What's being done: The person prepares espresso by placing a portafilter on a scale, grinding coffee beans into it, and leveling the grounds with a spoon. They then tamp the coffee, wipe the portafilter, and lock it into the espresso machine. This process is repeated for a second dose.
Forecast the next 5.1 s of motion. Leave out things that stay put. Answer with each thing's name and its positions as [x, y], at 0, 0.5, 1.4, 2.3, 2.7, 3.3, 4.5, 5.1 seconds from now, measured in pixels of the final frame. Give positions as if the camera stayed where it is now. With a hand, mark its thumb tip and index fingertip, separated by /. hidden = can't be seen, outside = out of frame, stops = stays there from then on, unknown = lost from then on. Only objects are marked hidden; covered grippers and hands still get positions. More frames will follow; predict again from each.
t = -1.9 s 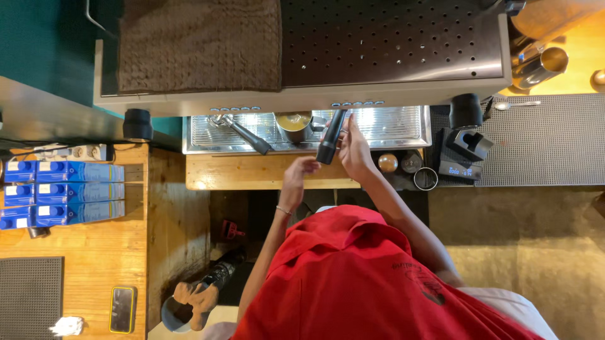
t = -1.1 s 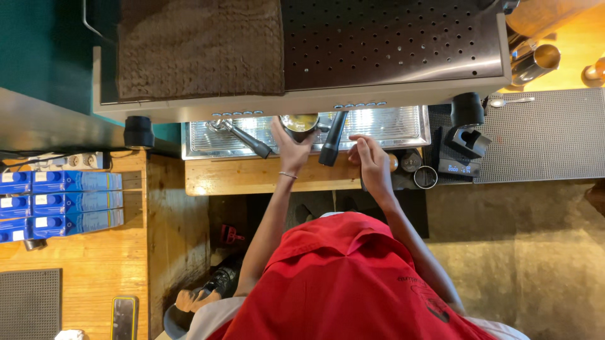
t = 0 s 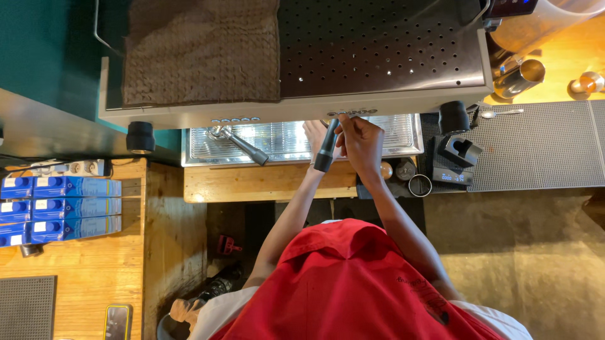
black-handled portafilter: [238, 143] [238, 143] [238, 143] [226, 138] [274, 176] [433, 188] [487, 150] [499, 153]
metal dosing ring: [420, 185] [420, 185] [420, 185] [420, 185] [420, 185] [420, 185] [453, 160] [466, 143]
left hand: [342, 138]/[321, 119] [352, 128]/[321, 110] [321, 150]/[298, 122] [232, 190]/[228, 180] [276, 195]/[278, 187] [402, 192]/[408, 187] [483, 169]/[471, 138] [483, 154]/[489, 122]
right hand: [341, 117]/[336, 134] [360, 147]/[352, 161] [333, 166]/[328, 177] [239, 153]/[240, 139] [287, 188]/[284, 190] [432, 208]/[428, 194] [499, 162]/[494, 155] [494, 188]/[491, 176]

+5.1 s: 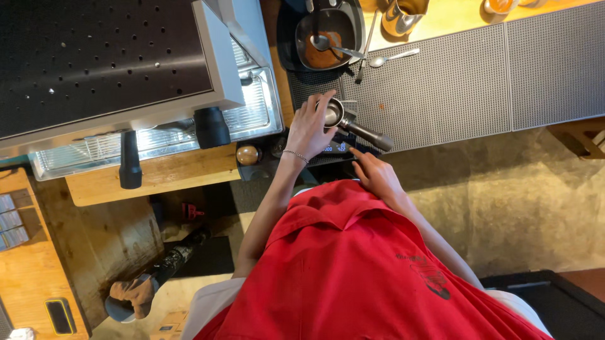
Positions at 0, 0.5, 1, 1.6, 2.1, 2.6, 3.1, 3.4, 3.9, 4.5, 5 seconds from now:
black-handled portafilter: [354, 127] [354, 127] [342, 122] [343, 122] [344, 120] [344, 122] [342, 115] [340, 66] [321, 8] [319, 2] [319, 2]
metal dosing ring: [330, 111] [330, 112] [329, 112] [328, 112] [327, 112] [328, 112] [327, 106] [330, 44] outside outside outside
left hand: [335, 129]/[333, 91] [324, 125]/[309, 102] [316, 129]/[307, 108] [313, 122]/[309, 104] [313, 117]/[311, 100] [313, 113]/[310, 96] [304, 92]/[308, 80] [295, 69]/[301, 58] [304, 67]/[304, 56] [306, 65]/[309, 56] [299, 90]/[304, 83]
right hand: [353, 164]/[351, 150] [348, 160]/[344, 147] [348, 133]/[341, 125] [354, 128]/[347, 123] [356, 121]/[351, 116] [348, 134]/[362, 122] [354, 132]/[362, 126] [345, 90]/[351, 84] [315, 35]/[326, 28] [309, 30]/[318, 24] [312, 32]/[320, 27]

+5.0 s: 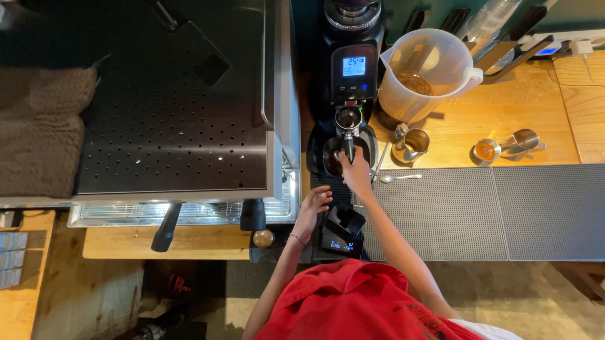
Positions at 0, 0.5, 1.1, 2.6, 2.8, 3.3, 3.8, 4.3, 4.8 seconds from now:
black portafilter stand: [347, 220] [347, 220] [340, 218] [336, 225] stops
left hand: [324, 193]/[328, 188] [319, 202]/[324, 196] [314, 219]/[319, 212] [248, 258]/[254, 248] [248, 258]/[254, 248] [257, 256]/[263, 245] stops
right hand: [341, 154]/[347, 151] [344, 169]/[356, 158] [350, 218]/[353, 202] [272, 262]/[269, 255] [273, 263]/[270, 256] [283, 262]/[280, 254] stops

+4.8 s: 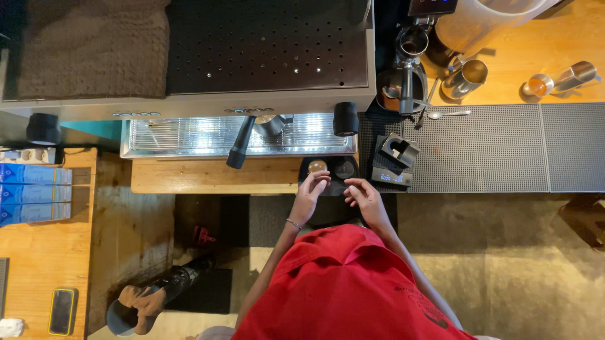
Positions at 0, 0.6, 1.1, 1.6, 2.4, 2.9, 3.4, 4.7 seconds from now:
right hand: [351, 187]/[346, 182] [352, 186]/[346, 181] [353, 185]/[347, 179] [352, 184]/[347, 178] [349, 179]/[343, 175] [350, 177]/[344, 172] [348, 176]/[344, 171] [348, 170]/[343, 165]

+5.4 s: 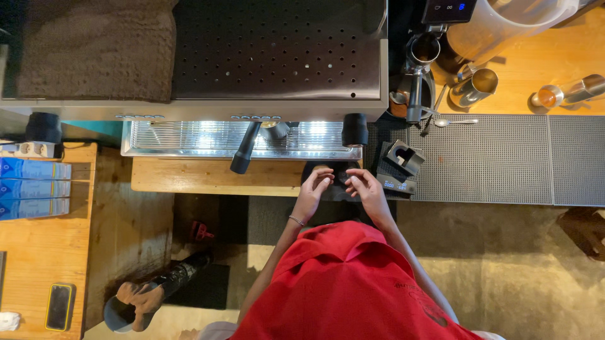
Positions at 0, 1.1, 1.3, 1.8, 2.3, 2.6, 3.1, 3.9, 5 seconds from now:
left hand: [329, 179]/[332, 170] [328, 179]/[331, 170] [328, 179]/[332, 170] [328, 179]/[331, 170] [327, 178]/[331, 169] [325, 178]/[328, 170] [317, 178]/[320, 169] [266, 154]/[265, 147] [277, 140]/[250, 118]
right hand: [353, 178]/[347, 172] [352, 178]/[347, 172] [352, 178]/[346, 172] [351, 178]/[346, 172] [350, 177]/[344, 172] [348, 178]/[342, 172] [340, 176]/[335, 171] [300, 136]/[310, 117] [305, 123]/[300, 117]

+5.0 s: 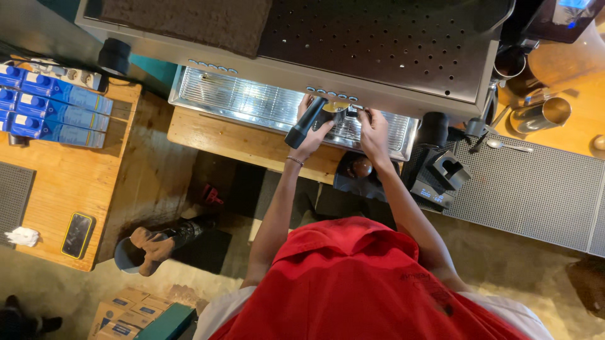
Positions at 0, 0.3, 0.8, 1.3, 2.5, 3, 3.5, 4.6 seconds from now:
steel pitcher of espresso: [334, 111] [343, 114] [373, 123] stops
left hand: [332, 123]/[310, 94] [341, 134]/[321, 108] [370, 145]/[351, 111] [348, 137]/[335, 115] [315, 124]/[313, 101] [310, 126]/[313, 101] [314, 128]/[314, 100] [291, 148]/[288, 132]
right hand: [363, 112]/[358, 104] [375, 118]/[371, 108] [404, 127]/[402, 118] [402, 141]/[415, 130] [333, 144]/[331, 138] [335, 156]/[332, 153] [336, 168]/[333, 165] [313, 158]/[308, 150]

